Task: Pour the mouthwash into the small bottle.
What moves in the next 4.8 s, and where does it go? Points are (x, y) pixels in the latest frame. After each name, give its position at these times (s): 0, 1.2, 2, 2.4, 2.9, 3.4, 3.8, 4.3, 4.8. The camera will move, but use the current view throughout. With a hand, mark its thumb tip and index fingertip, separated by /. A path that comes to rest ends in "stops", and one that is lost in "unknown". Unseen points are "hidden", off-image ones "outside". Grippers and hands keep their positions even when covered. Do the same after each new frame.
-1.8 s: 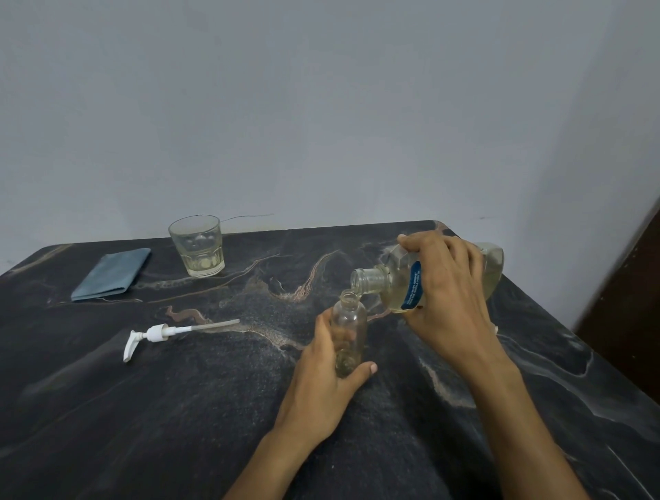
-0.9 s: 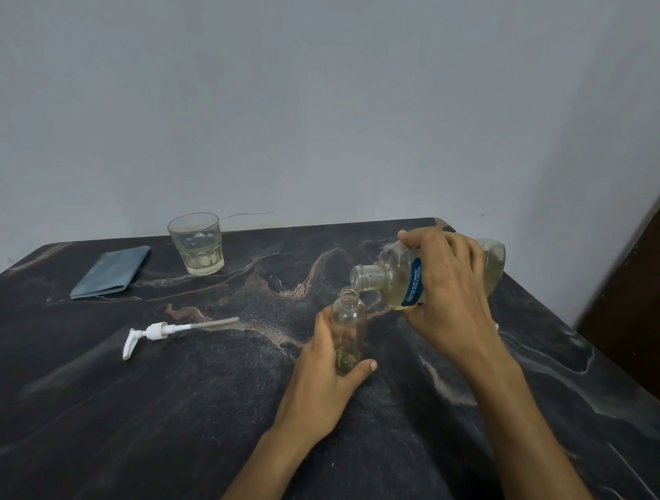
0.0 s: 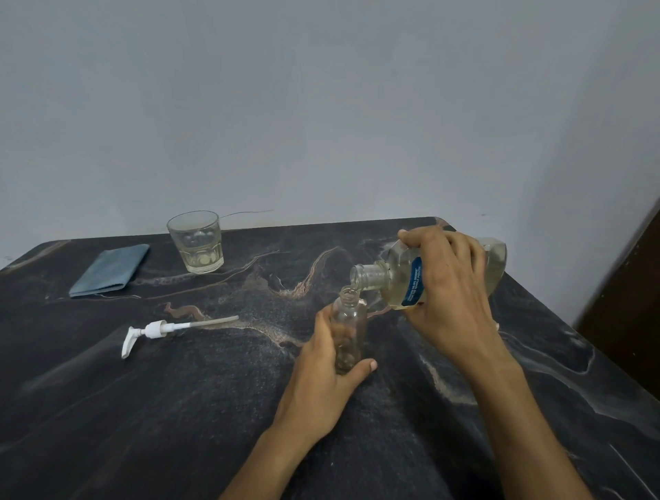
left hand: (379, 361)/(353, 310) (378, 361)/(354, 312) (378, 361)/(354, 312) (378, 361)/(352, 309) (381, 344)/(348, 304) (376, 339)/(347, 306) stops

